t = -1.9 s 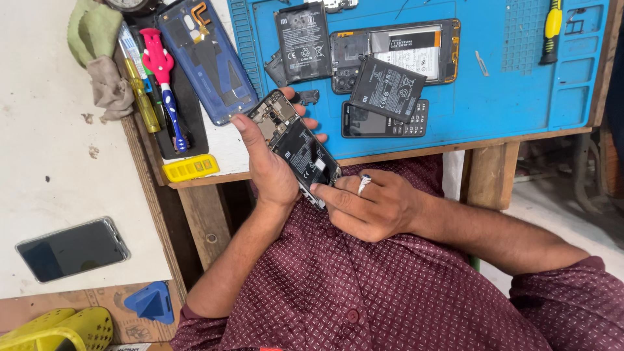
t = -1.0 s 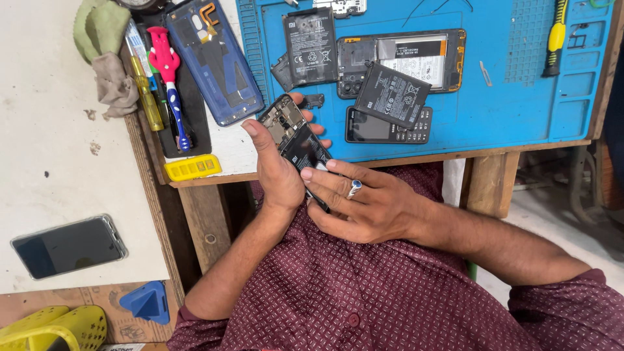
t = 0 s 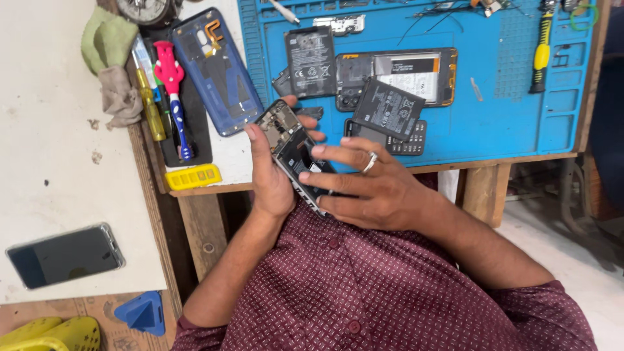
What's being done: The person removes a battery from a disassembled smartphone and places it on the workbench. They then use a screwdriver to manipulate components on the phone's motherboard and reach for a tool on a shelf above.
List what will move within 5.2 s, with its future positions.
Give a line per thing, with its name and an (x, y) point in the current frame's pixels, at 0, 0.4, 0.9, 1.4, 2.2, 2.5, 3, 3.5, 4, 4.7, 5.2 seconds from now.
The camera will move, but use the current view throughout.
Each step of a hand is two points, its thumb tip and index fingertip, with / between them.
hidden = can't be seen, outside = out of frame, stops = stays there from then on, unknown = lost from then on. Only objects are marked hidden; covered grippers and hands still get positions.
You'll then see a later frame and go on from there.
opened smartphone chassis: (295, 156) (290, 155) (279, 147) (261, 137) (277, 148) (294, 146) (290, 128) (285, 130) (283, 128) (289, 124) (294, 128)
black Mi battery: (301, 162) (298, 161) (289, 156) (273, 144) (286, 155) (303, 154) (302, 136) (299, 138) (296, 137) (298, 133) (303, 135)
small thin metal blade: (476, 89) (476, 89) (494, 83) (511, 78) (501, 78) (497, 78) (352, 133) (347, 136) (340, 120) (337, 130) (339, 140)
left hand: (244, 129)/(293, 101) (241, 143)/(275, 93) (208, 133)/(271, 88) (180, 130)/(250, 74) (192, 132)/(262, 76) (214, 120)/(287, 74) (194, 121)/(283, 61) (187, 134)/(277, 70) (187, 128)/(277, 58) (187, 96)/(284, 54) (199, 87)/(295, 59)
right hand: (329, 213)/(326, 206) (329, 211)/(331, 201) (464, 102)/(473, 90) (504, 87)/(510, 69) (505, 106)/(514, 101) (503, 86)/(512, 67) (364, 118)/(367, 107) (359, 129)/(367, 122) (350, 116)/(353, 110) (343, 125)/(340, 122) (348, 139)/(346, 129)

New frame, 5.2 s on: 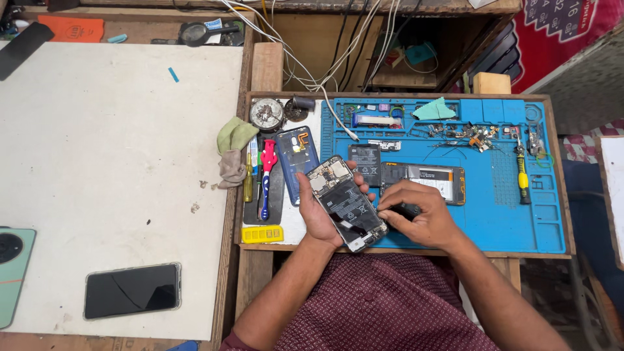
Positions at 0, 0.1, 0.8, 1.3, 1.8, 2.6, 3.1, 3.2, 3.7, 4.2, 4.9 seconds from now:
black Mi battery: (351, 210) (351, 211) (352, 213) (354, 213) (349, 212) (355, 211) (354, 211) (356, 212) (360, 216) (377, 224) (524, 200)
small thin metal blade: (376, 212) (378, 213) (375, 210) (374, 208) (414, 204) (480, 198) stops
left hand: (294, 173)/(351, 164) (296, 172)/(353, 165) (300, 171)/(356, 168) (303, 171)/(359, 170) (292, 175)/(353, 171) (302, 201)/(351, 171) (306, 207)/(345, 172) (306, 205)/(351, 172) (312, 199)/(351, 167) (301, 191)/(347, 168) (285, 190)/(352, 176)
right hand: (382, 216)/(380, 207) (384, 219)/(383, 212) (387, 220)/(378, 211) (380, 213)/(378, 205) (401, 205)/(400, 202) (358, 246)/(374, 192) (353, 234)/(372, 198) (353, 233)/(374, 202) (380, 232)/(373, 213) (381, 226)/(385, 216) (523, 194)/(554, 187)

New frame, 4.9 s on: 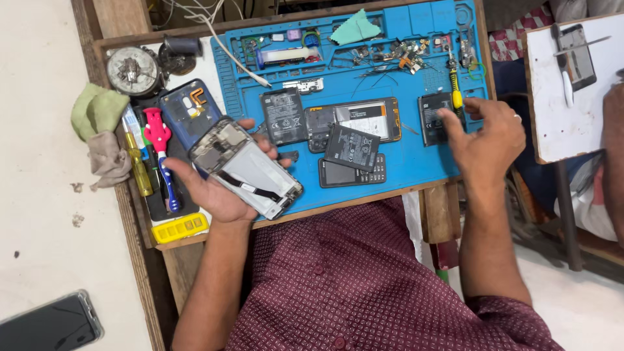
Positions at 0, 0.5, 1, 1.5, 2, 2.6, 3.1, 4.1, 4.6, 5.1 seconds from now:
opened smartphone chassis: (246, 168) (265, 176) (268, 181) (261, 176) (260, 176) (261, 174) (264, 174) (265, 171) stops
black Mi battery with adhesive residue: (352, 147) (337, 158) (324, 185) (298, 191) (301, 182) (292, 177) (257, 178) (258, 174) (256, 175) (253, 174)
left hand: (159, 165)/(249, 127) (195, 165)/(269, 130) (220, 191)/(285, 136) (193, 173)/(270, 130) (194, 171)/(269, 129) (195, 166)/(265, 130) (209, 173)/(269, 132) (217, 171)/(270, 133) (223, 169)/(274, 133) (208, 163)/(263, 130)
right hand: (435, 114)/(463, 102) (343, 175)/(345, 135) (371, 179)/(320, 155) (338, 184)/(295, 158) (346, 170)/(297, 154) (334, 176)/(300, 147) (279, 197)/(268, 156) (283, 195)/(266, 155) (282, 196)/(266, 155) (282, 197)/(262, 151)

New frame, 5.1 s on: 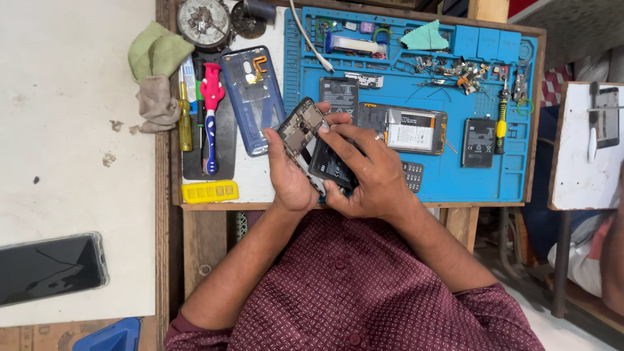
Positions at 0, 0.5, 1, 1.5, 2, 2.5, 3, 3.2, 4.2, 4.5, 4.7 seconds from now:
opened smartphone chassis: (314, 147) (317, 150) (323, 149) (321, 148) (319, 148) (321, 147) (322, 144) (325, 146) (323, 143) (327, 146) (331, 146)
black Mi battery with adhesive residue: (334, 161) (335, 157) (337, 158) (336, 156) (335, 155) (337, 153) (341, 146) (344, 141) (373, 139) stops
left hand: (261, 129)/(325, 108) (262, 129)/(324, 106) (273, 128)/(331, 107) (273, 129)/(324, 99) (301, 134)/(325, 101) (305, 135)/(323, 100) (308, 136)/(311, 95) (310, 135)/(316, 98) (310, 137)/(319, 96) (314, 140)/(323, 98) (319, 139)/(327, 97)
right hand: (328, 182)/(325, 131) (317, 191)/(315, 143) (321, 186)/(315, 145) (321, 181)/(312, 148) (319, 181)/(314, 147) (323, 179)/(317, 146) (330, 174)/(319, 145) (330, 175)/(321, 144) (326, 169)/(324, 149) (335, 163)/(334, 154) (340, 162)/(336, 156)

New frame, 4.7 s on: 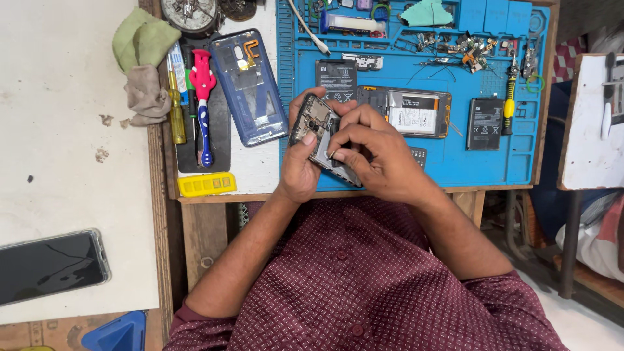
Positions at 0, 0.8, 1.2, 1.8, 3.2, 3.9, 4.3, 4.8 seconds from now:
opened smartphone chassis: (326, 139) (322, 141) (319, 141) (320, 142) (327, 148) (323, 144) (323, 145) (352, 156)
black Mi battery with adhesive residue: (366, 133) (366, 133) (366, 133) (376, 141) (360, 148) (350, 155) (359, 152) (418, 121)
left hand: (312, 133)/(321, 89) (303, 128)/(317, 90) (296, 126)/(313, 89) (295, 128)/(314, 89) (318, 147)/(337, 101) (312, 140)/(322, 95) (306, 136)/(322, 92) (361, 178)/(357, 116)
right hand: (336, 156)/(332, 150) (334, 161)/(333, 161) (344, 150)/(338, 134) (373, 167)/(371, 113) (369, 148)/(367, 119) (341, 181)/(345, 122) (351, 182)/(350, 107) (379, 157)/(420, 89)

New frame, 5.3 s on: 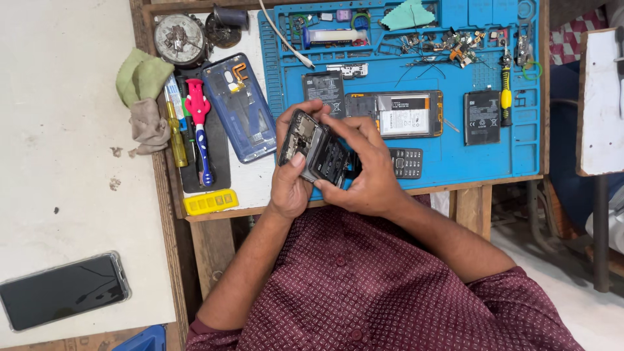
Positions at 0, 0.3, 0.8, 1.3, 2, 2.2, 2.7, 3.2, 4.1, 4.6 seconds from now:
opened smartphone chassis: (312, 151) (307, 150) (305, 149) (304, 146) (304, 147) (304, 147) (299, 144) stops
black Mi battery with adhesive residue: (331, 158) (325, 162) (323, 164) (326, 162) (327, 160) (326, 158) (322, 154) (315, 150) stops
left hand: (301, 156)/(306, 103) (287, 147)/(295, 101) (284, 143)/(292, 98) (283, 141)/(293, 97) (283, 140)/(294, 97) (284, 139)/(294, 96) (280, 139)/(291, 97) (264, 131)/(283, 97) (265, 133)/(282, 96) (260, 125)/(280, 95)
right hand: (321, 183)/(327, 118) (319, 184)/(316, 136) (321, 185)/(304, 134) (323, 181)/(304, 135) (328, 180)/(303, 134) (327, 179)/(303, 134) (326, 178)/(301, 132) (326, 173)/(314, 124) (374, 149)/(354, 133) (335, 191)/(325, 129)

